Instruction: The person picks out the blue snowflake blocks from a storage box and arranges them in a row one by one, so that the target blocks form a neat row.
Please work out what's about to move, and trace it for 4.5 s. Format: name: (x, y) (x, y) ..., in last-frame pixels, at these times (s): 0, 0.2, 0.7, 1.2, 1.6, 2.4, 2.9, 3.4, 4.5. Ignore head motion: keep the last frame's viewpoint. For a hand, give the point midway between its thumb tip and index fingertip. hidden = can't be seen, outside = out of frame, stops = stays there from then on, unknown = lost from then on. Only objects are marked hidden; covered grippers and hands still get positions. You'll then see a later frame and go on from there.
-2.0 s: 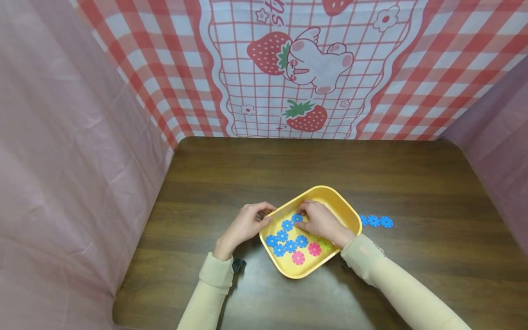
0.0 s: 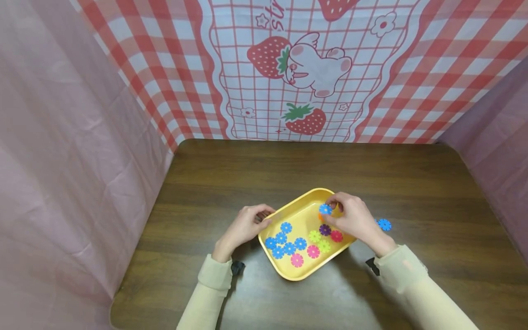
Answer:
blue snowflake block: (325, 210) (329, 210) (341, 209) (353, 209) (366, 210) (389, 216) (396, 220) (398, 223) (397, 224)
right hand: (328, 211) (332, 211) (345, 210) (356, 211) (369, 210) (392, 216) (399, 219) stops

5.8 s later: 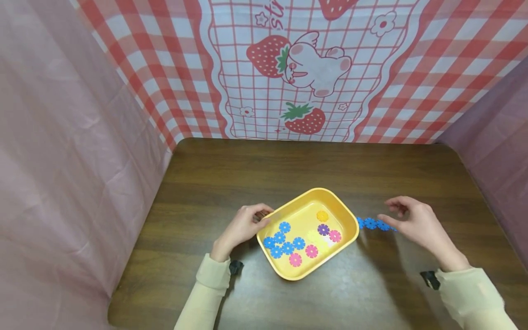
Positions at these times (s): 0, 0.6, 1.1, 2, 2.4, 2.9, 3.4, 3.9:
right hand: (385, 211) (348, 216) (321, 225) (305, 239) (302, 242) (301, 243) (301, 242) (304, 236)

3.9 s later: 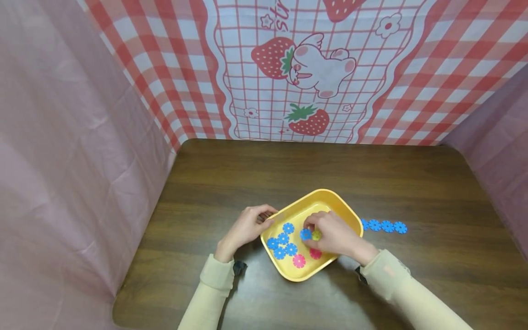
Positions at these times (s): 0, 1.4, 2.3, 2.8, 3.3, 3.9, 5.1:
blue snowflake block: (306, 235) (341, 218) (373, 213) (387, 217) (402, 221) (409, 225) (414, 227)
right hand: (308, 237) (343, 221) (375, 215) (390, 218) (404, 221) (412, 225) (414, 226)

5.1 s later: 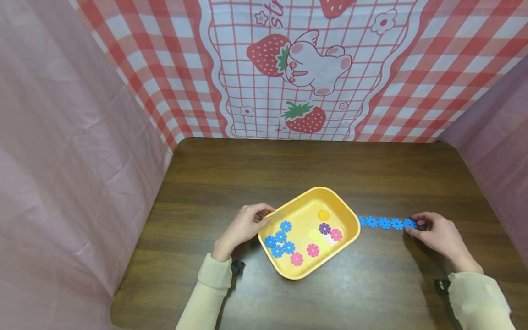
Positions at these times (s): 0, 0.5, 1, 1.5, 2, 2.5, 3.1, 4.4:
right hand: (411, 223) (408, 217) (388, 214) (362, 216) (335, 220) (314, 227) (298, 239) (290, 247)

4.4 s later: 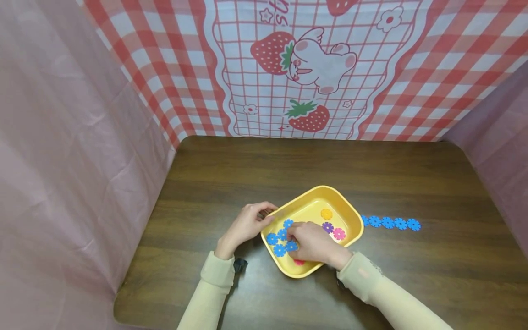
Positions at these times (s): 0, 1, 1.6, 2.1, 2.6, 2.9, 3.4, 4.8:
blue snowflake block: (291, 247) (304, 229) (320, 221) (334, 216) (350, 211) (359, 209) (381, 208) (427, 221)
right hand: (293, 246) (306, 230) (322, 223) (335, 218) (350, 212) (359, 210) (380, 209) (425, 220)

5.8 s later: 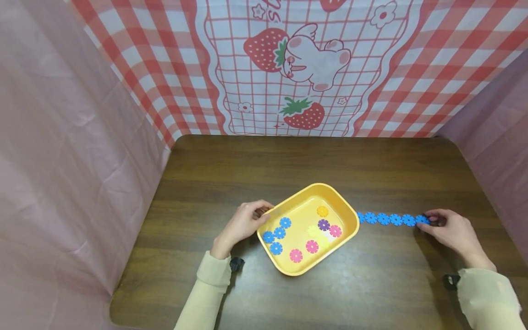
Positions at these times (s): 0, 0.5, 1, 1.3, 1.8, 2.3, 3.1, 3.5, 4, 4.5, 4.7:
right hand: (423, 219) (419, 211) (385, 202) (361, 202) (328, 207) (302, 215) (289, 224) (290, 226) (291, 227) (293, 224) (296, 222)

